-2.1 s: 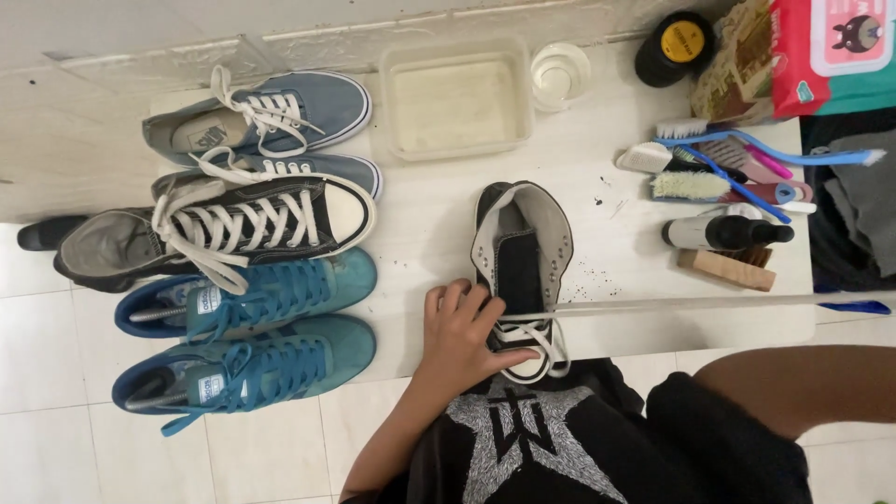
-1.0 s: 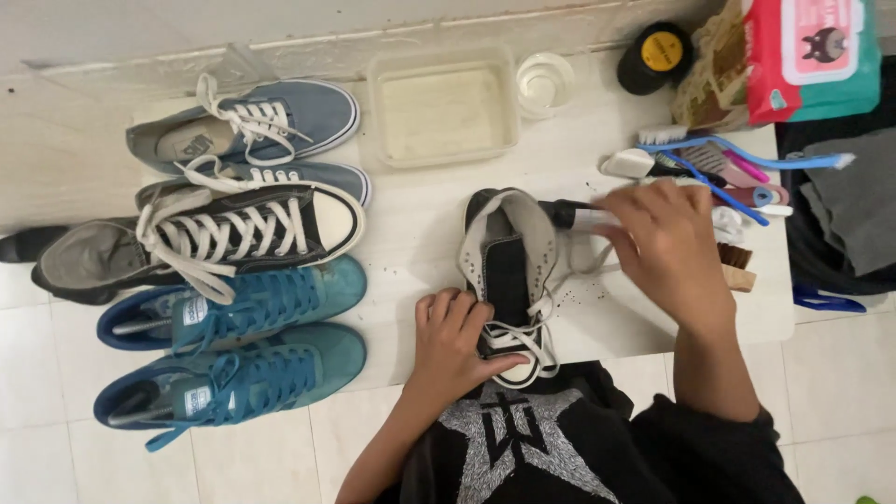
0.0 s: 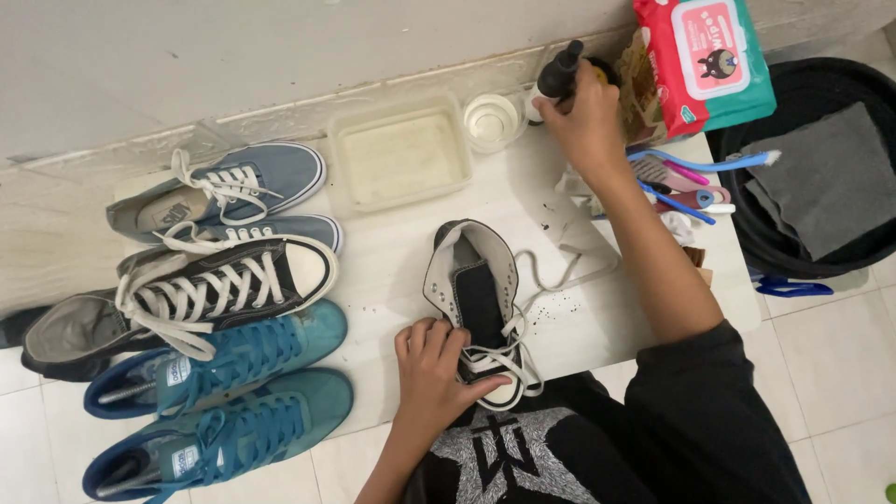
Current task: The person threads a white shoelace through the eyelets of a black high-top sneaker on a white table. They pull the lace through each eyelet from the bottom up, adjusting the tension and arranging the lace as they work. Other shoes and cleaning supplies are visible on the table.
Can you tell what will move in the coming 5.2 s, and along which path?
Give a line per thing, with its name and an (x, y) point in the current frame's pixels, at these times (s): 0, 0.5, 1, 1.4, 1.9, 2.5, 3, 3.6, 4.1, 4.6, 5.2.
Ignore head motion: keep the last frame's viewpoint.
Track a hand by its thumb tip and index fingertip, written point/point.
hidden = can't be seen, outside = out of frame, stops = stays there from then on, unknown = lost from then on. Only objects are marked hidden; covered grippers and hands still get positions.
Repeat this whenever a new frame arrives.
white shoelace: (519, 325) (519, 325) (471, 354) (463, 341) (451, 348) (439, 353) (454, 350) (465, 347) (466, 352) (466, 328) (470, 316)
white spray bottle with black cap: (554, 81) (542, 96) stops
left hand: (513, 379)/(464, 343) (508, 379)/(466, 348) (509, 378)/(469, 334) (487, 377)/(448, 326) (441, 366)/(436, 343) (418, 366)/(410, 352) (445, 372)/(438, 340) (441, 369)/(430, 336) (445, 317)/(467, 314) (455, 322)/(469, 333) (521, 389)/(485, 343)
right hand: (540, 101)/(561, 77) (493, 325)/(495, 312) (488, 352)/(488, 340) (493, 304)/(502, 308) (491, 303)/(490, 300) (474, 325)/(476, 333) (474, 319)/(480, 325) (495, 298)/(504, 306) (479, 320)/(477, 330) (506, 270)/(505, 293) (519, 292)/(511, 315)

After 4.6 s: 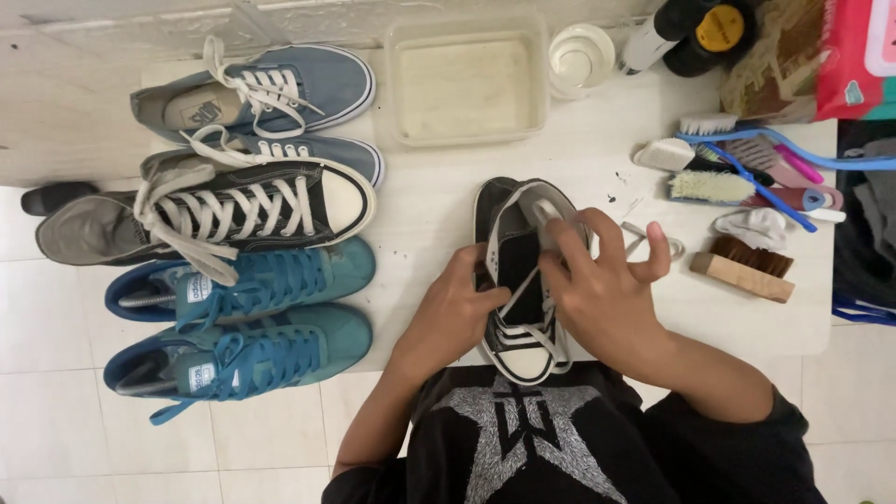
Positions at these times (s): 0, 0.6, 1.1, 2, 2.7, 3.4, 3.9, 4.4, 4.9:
white shoelace: (526, 311) (534, 299) (578, 274) (582, 220) (544, 297) (555, 273) (546, 281) (530, 290) (544, 297)
left hand: (494, 285)/(507, 300) (550, 366)/(521, 312) (546, 368)/(520, 323) (550, 353)/(538, 312) (524, 325)/(517, 309) (529, 297)/(533, 305) (517, 307)/(516, 307) (503, 302)/(503, 303) (507, 320)/(511, 316)
right hand: (567, 241)/(559, 266) (578, 269)/(562, 292) (789, 184)/(799, 180) (545, 286)/(547, 290) (536, 270)/(539, 274) (574, 301)/(558, 310) (556, 283)/(557, 301) (532, 316)/(541, 313) (537, 326)/(540, 331)

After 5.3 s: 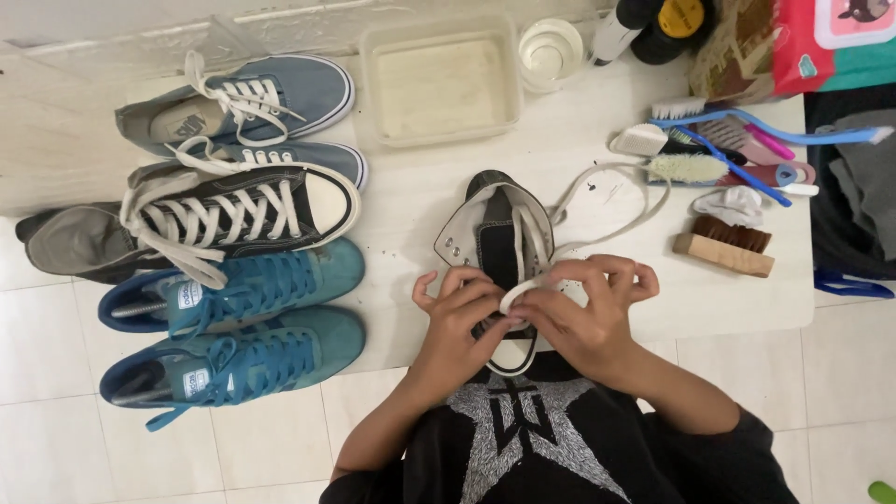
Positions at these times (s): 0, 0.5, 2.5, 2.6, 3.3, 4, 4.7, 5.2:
white shoelace: (525, 284) (528, 287) (508, 312) (509, 312) (513, 310) (524, 311) (483, 313) (473, 305)
left hand: (517, 313)/(517, 313) (513, 311)/(516, 312) (338, 379)/(359, 371) (397, 345)/(414, 336) (478, 298)/(475, 290) (510, 279)/(522, 285) (453, 308)/(459, 296) (471, 296)/(474, 302)
right hand: (516, 300)/(531, 304) (524, 311)/(516, 320) (852, 314)/(860, 296) (736, 303)/(736, 289) (542, 274)/(546, 280) (526, 297)/(532, 278) (497, 281)/(487, 285) (484, 287)/(469, 286)

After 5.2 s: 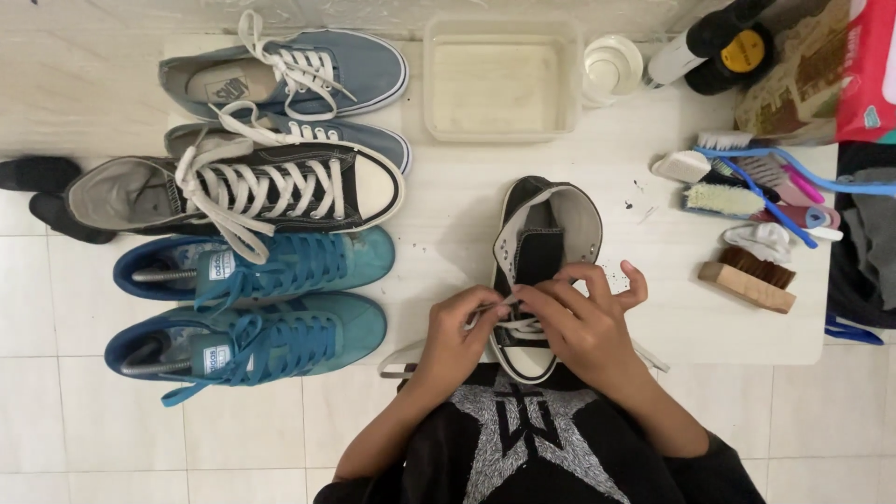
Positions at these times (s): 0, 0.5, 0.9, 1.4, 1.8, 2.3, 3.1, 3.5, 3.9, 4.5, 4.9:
black high-top sneaker: (538, 273) (538, 275) (538, 274) (539, 273) (539, 273) (537, 273) (539, 276) (536, 279) (537, 295) (531, 300) (527, 299)
white shoelace: (511, 311) (517, 320) (521, 323) (518, 323) (519, 323) (514, 321) (535, 310) (523, 324) (593, 286) (600, 287) (642, 272)
left hand: (505, 301)/(508, 308) (513, 302)/(518, 308) (514, 309)/(521, 304) (509, 298)/(510, 297) (509, 295)/(511, 296) (508, 293)/(513, 295) (501, 285)/(524, 281) (499, 287)/(518, 281) (502, 301)/(509, 309) (522, 357)/(529, 343) (539, 349)/(535, 351)
right hand: (528, 295)/(513, 292) (528, 297)/(515, 301) (534, 293)/(525, 304) (536, 292)/(531, 292) (538, 291)/(527, 292) (530, 292)/(522, 293) (583, 285)/(573, 298) (551, 282)/(541, 290) (878, 249)/(885, 251) (782, 237)/(762, 219) (564, 305)/(565, 316)

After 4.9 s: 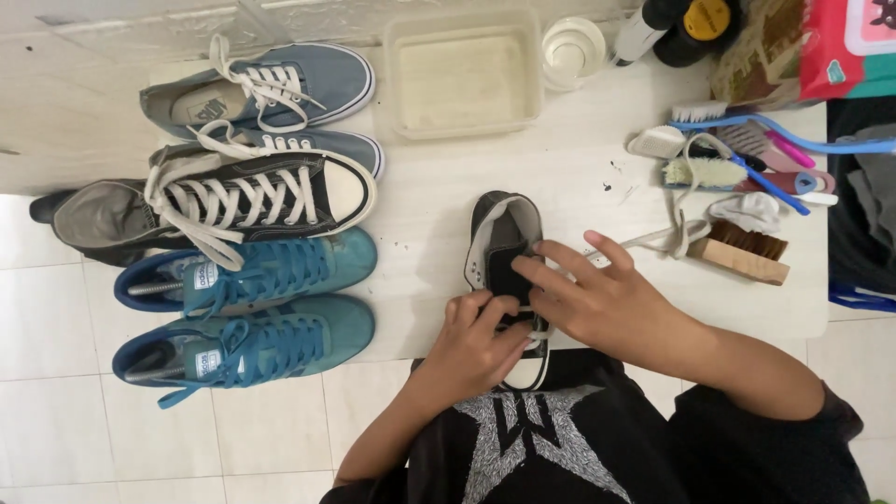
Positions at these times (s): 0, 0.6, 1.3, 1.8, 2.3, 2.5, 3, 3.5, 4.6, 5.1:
white shoelace: (616, 249) (529, 289) (516, 289) (517, 271) (515, 257) (513, 262) (510, 267) (535, 286) (520, 287) (510, 323)
left hand: (524, 334)/(521, 336) (517, 329)/(526, 316) (500, 310)/(491, 305) (505, 293)/(503, 300) (498, 282)/(502, 287) (504, 291)/(506, 290) (500, 307)/(510, 307) (504, 293)/(516, 288) (508, 307)/(521, 309) (366, 344)/(384, 339)
right hand: (542, 289)/(543, 299) (532, 253)/(536, 246) (553, 237)/(541, 230) (547, 296)/(546, 301) (526, 283)/(525, 282) (519, 290)/(527, 291) (523, 306)/(522, 291) (544, 308)/(554, 317) (513, 313)/(516, 311) (710, 318)/(715, 335)

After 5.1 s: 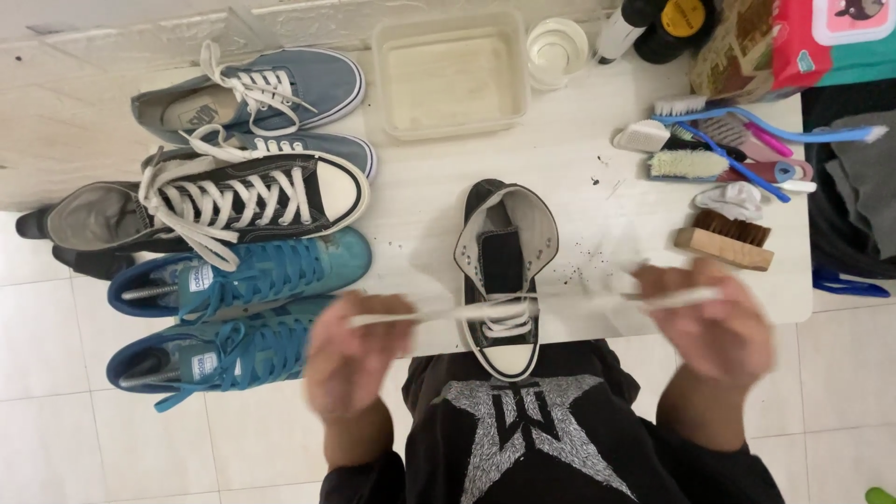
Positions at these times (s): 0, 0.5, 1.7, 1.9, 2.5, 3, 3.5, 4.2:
white shoelace: (504, 309) (502, 306) (495, 321) (497, 322) (489, 317) (486, 319) (487, 318) (486, 308)
left hand: (363, 334)/(380, 327) (255, 461)/(254, 461) (475, 293)/(465, 292) (475, 292)/(465, 292) (478, 303)/(478, 310) (475, 317)/(473, 316) (465, 293)/(467, 299) (466, 289)/(471, 297)

